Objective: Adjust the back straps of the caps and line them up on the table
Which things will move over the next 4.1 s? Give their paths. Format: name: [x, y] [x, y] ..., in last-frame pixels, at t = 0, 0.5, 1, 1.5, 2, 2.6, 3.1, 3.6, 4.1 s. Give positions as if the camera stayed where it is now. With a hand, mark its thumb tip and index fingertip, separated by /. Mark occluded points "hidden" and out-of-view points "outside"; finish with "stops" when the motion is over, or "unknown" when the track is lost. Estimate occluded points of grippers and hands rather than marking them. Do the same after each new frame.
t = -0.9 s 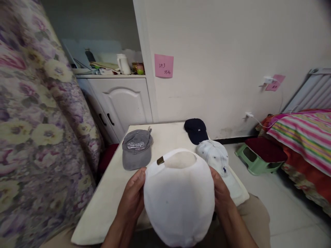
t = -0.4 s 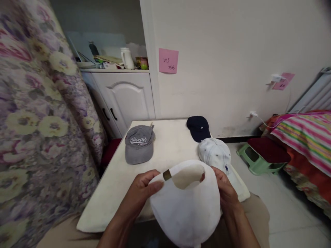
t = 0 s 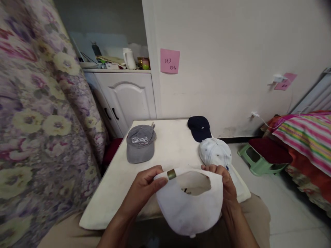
white cap with brass buckle: [190, 201] [192, 214] [193, 217] [191, 217] [190, 219] [189, 220] [187, 220] stops
left hand: [167, 177]/[162, 186] [176, 186]/[170, 195] [180, 188]/[179, 196] [178, 190]/[177, 194] [181, 188]/[179, 193] [182, 185]/[180, 191] [181, 188]/[179, 192] [178, 187]/[177, 191] [179, 190]/[178, 193]
right hand: [223, 178]/[219, 183] [207, 185]/[204, 176] [185, 193]/[178, 184] [186, 191]/[180, 184] [180, 195]/[180, 185] [187, 184]/[180, 179] [190, 177]/[187, 176] [190, 179]/[182, 183] [184, 188]/[183, 189]

